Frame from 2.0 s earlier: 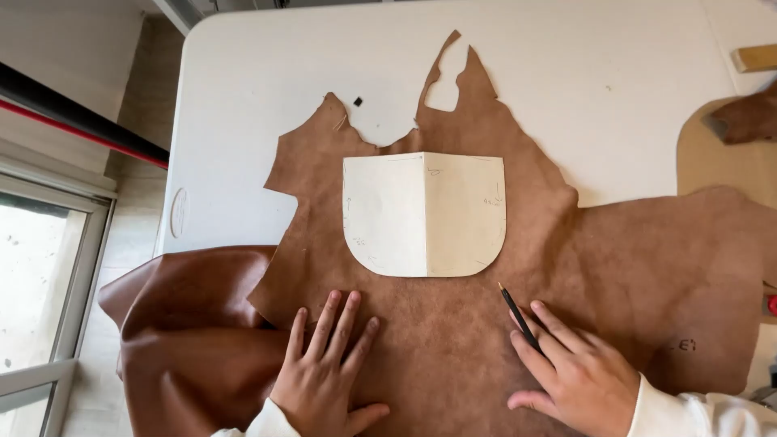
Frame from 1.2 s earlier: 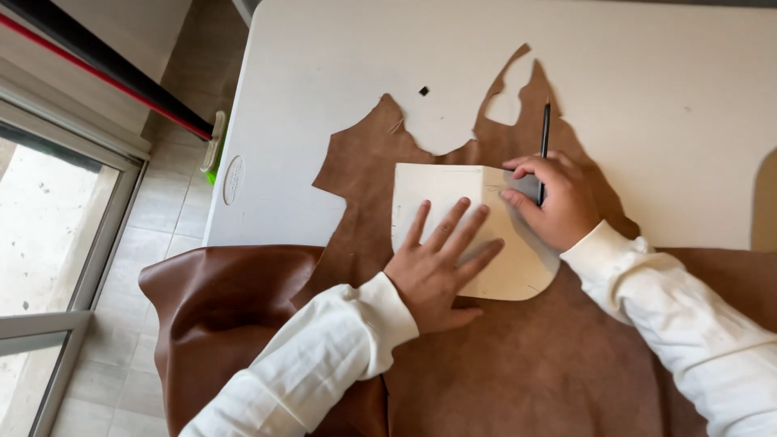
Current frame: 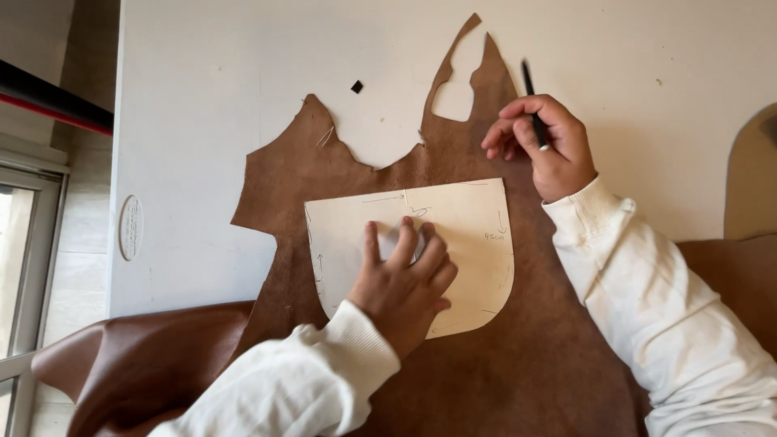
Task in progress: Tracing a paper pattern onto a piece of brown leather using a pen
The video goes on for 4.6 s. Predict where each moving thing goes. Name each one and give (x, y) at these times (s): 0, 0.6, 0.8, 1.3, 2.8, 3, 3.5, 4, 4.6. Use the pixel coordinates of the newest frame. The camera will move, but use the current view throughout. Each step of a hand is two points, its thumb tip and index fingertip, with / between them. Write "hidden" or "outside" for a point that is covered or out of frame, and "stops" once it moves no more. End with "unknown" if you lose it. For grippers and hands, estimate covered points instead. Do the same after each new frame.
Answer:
black pen: (534, 106) (568, 137) (581, 151) (570, 158) (416, 173) (460, 143) (440, 168) (414, 179) (342, 189)
left hand: (444, 306)/(441, 256) (486, 322)/(491, 227) (488, 325)/(491, 226) (489, 323)/(490, 225) (488, 326)/(486, 230) (489, 326)/(480, 232) (422, 327)/(387, 232) stops
right hand: (518, 118)/(506, 122) (545, 138)/(541, 148) (560, 145)/(555, 157) (548, 152)/(546, 162) (390, 173)/(398, 184) (444, 141)/(441, 148) (418, 170)/(418, 182) (390, 181)/(394, 190) (319, 192)/(323, 194)

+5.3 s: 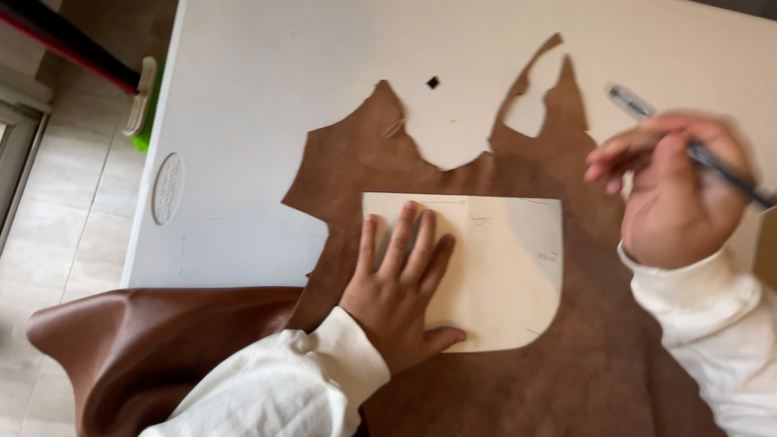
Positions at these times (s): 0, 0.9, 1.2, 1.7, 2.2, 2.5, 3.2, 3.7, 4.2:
black pen: (694, 148) (669, 239) (655, 237) (645, 179) (636, 190) (637, 190) (637, 198) (619, 213) (620, 230)
left hand: (467, 342)/(448, 235) (451, 317)/(489, 242) (551, 318)/(574, 230) (572, 308)/(551, 230) (572, 305)/(558, 221) stops
right hand: (675, 133)/(653, 127) (662, 233)/(655, 208) (646, 227)/(633, 208) (610, 179)/(606, 181) (606, 189)/(596, 191) (607, 187)/(598, 192) (610, 193)/(596, 198) (594, 201)/(589, 205) (589, 221)/(590, 223)

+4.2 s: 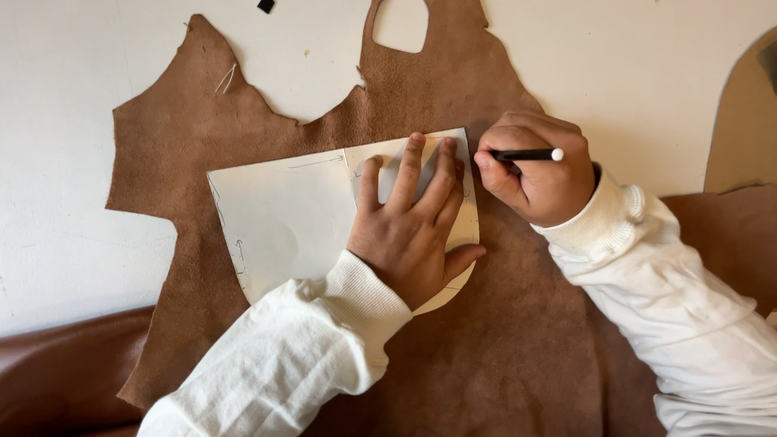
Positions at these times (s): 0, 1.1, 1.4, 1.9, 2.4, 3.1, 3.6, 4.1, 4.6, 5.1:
black pen: (520, 154) (558, 171) (480, 58) (455, 48) (264, 120) (230, 136) (217, 145) (224, 149) (225, 204) (230, 202)
left hand: (488, 248)/(462, 158) (489, 251)/(459, 158) (485, 246)/(460, 165) (388, 279)/(332, 178) (382, 290)/(318, 181) (380, 291)/(317, 182) (387, 281)/(326, 183) (388, 279)/(350, 206) (394, 282)/(352, 209) (400, 281)/(357, 206)
right hand: (480, 150)/(489, 150) (510, 180)/(504, 187) (440, 68)/(430, 84) (427, 51)/(422, 75) (229, 139)/(229, 146) (192, 152)/(205, 162) (174, 160)/(198, 168) (180, 166)/(207, 173) (182, 230)/(212, 233) (189, 226)/(218, 234)

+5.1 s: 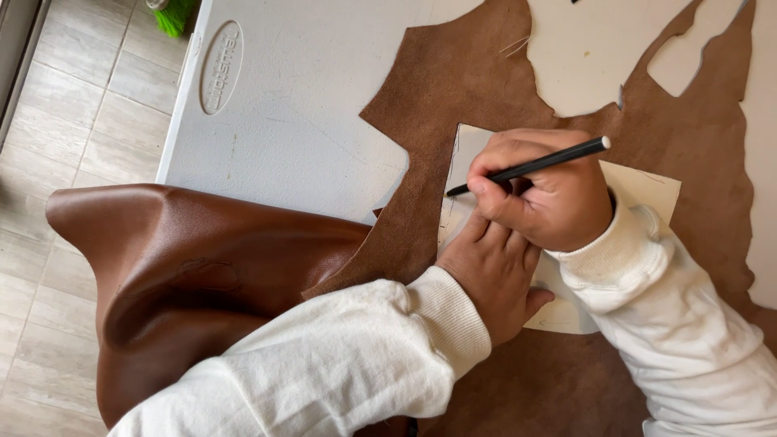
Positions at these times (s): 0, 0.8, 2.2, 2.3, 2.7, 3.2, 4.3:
black pen: (528, 168) outside outside outside outside (767, 334) (701, 302)
paper pattern with rounded corners: (549, 238) (549, 238) outside (671, 225) (617, 200) (584, 180) (583, 175)
left hand: (553, 296)/(543, 210) (551, 294)/(553, 194) (776, 298)/(728, 300) (643, 286)/(601, 286) (585, 268)/(553, 263) (557, 245)/(561, 237) (523, 293)/(521, 236)
right hand: (473, 173)/(480, 190) outside outside/(762, 341) outside/(761, 335) (773, 355)/(756, 334) (731, 312)/(738, 297) (666, 283)/(674, 274)

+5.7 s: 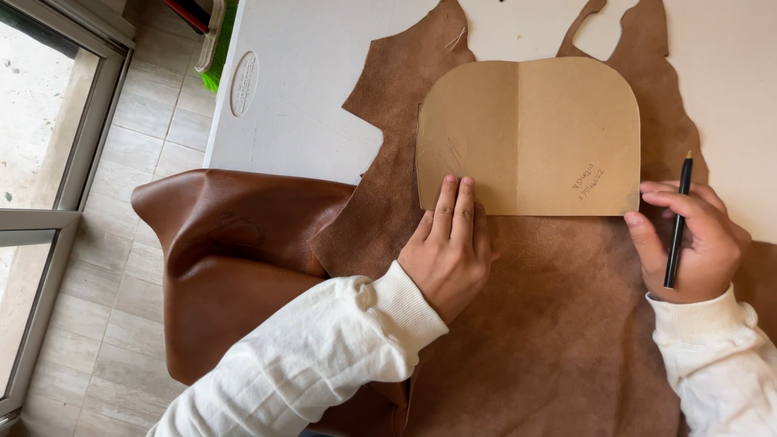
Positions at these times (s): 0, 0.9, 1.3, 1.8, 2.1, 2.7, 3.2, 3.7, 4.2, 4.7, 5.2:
black pen: (679, 220) (684, 216) (683, 215) (683, 215) (670, 228) (630, 234) (627, 244) (656, 239) (646, 240) stops
paper pattern with rounded corners: (523, 138) (522, 136) (522, 135) (522, 136) (534, 138) (542, 144) (542, 146) (539, 143) (532, 141) (531, 140) (524, 142)
left hand: (502, 241)/(476, 204) (495, 243)/(467, 217) (497, 247)/(466, 222) (493, 247)/(473, 198) (508, 253)/(486, 193) (493, 215)/(494, 200) (486, 211)/(495, 196) (481, 214)/(495, 200) (479, 209)/(490, 192) (473, 213)/(489, 196) (469, 220)/(486, 196)
right hand: (632, 209)/(648, 197) (622, 209)/(651, 196) (622, 209)/(651, 195) (623, 209)/(650, 195) (625, 215)/(636, 205) (622, 210)/(615, 214) (615, 216)/(609, 220) (621, 220)/(622, 214) (616, 219)/(621, 222) (621, 213)/(622, 215) (623, 211)/(621, 216)

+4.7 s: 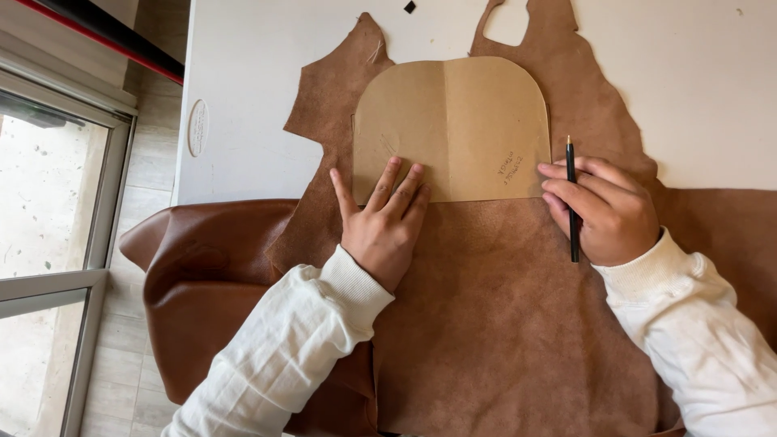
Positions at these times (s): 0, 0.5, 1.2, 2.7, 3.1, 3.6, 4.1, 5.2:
black pen: (572, 199) (572, 199) (605, 211) (561, 241) (557, 242) (557, 235) (562, 233) (585, 223)
paper pattern with rounded corners: (449, 130) (446, 133) (465, 130) (468, 134) (452, 135) (449, 136) (447, 137) (448, 148)
left hand: (413, 206)/(425, 188) (412, 213)/(425, 189) (409, 213)/(426, 196) (440, 224)/(456, 191) (442, 235)/(449, 196) (463, 256)/(448, 186) (465, 261)/(441, 189) (468, 269)/(438, 192)
right hand: (547, 182)/(547, 184) (549, 181)/(547, 186) (585, 195)/(574, 203) (568, 231)/(554, 226) (554, 235)/(539, 222) (543, 228)/(532, 213) (539, 228)/(535, 212) (552, 217)/(559, 198)

